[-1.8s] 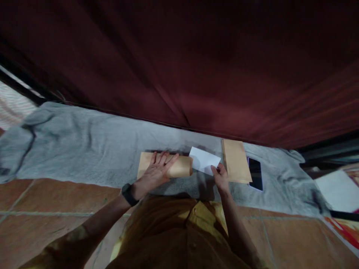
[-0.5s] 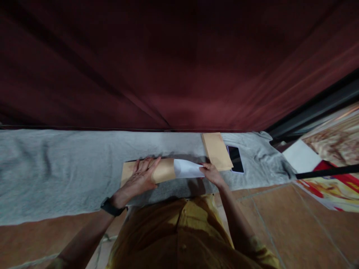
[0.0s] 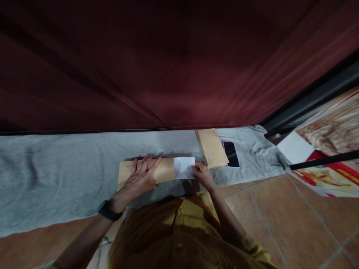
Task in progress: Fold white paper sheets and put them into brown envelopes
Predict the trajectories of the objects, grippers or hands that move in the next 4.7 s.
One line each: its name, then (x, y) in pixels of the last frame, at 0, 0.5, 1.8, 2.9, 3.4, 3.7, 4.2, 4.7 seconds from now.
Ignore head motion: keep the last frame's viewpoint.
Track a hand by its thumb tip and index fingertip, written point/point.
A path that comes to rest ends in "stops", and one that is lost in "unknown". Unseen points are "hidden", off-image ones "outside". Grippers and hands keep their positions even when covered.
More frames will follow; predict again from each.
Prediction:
folded white paper sheet: (183, 167) (193, 163) hidden hidden hidden hidden hidden hidden
brown paper envelope: (147, 173) (162, 167) (162, 169) (161, 166) (162, 157) (166, 153) stops
left hand: (153, 183)/(159, 159) (164, 176)/(178, 159) (167, 182)/(169, 157) (165, 179)/(169, 160) (166, 182)/(166, 181) (173, 178)/(172, 174) (161, 174)/(159, 162) (163, 180)/(164, 169)
right hand: (192, 167)/(193, 170) (190, 169)/(189, 171) (183, 168)/(182, 174) (182, 168)/(183, 167) (182, 168)/(184, 170) (181, 175)/(182, 174) (181, 175)/(182, 172) (178, 176)/(174, 168)

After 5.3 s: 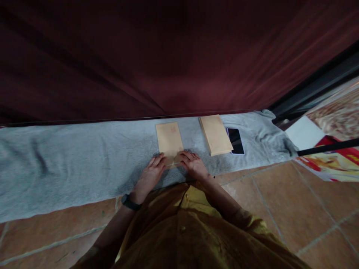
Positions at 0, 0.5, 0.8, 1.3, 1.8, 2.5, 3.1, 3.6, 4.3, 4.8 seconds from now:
left hand: (164, 167)/(168, 160) (168, 170)/(170, 161) (166, 166)/(169, 161) (168, 172)/(176, 164) (172, 175)/(175, 166) (175, 174)/(177, 163) (166, 177)/(166, 162) (176, 174)/(178, 161) (169, 178)/(168, 162) (163, 168)/(162, 158)
right hand: (182, 163)/(177, 157) (182, 166)/(178, 160) (183, 162)/(178, 159) (182, 160)/(179, 158) (173, 172)/(170, 162) (183, 171)/(180, 161) (183, 171)/(180, 161) (184, 171)/(181, 160) (178, 174)/(176, 162) (183, 172)/(181, 161)

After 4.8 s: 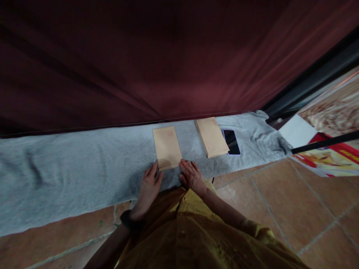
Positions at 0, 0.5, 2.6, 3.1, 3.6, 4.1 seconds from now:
left hand: (161, 173)/(159, 162) (167, 164)/(163, 161) unknown
right hand: (181, 175)/(179, 164) (180, 172)/(177, 163) (186, 163)/(182, 156) (179, 169)/(175, 159) (178, 168)/(175, 159) (178, 166)/(178, 157)

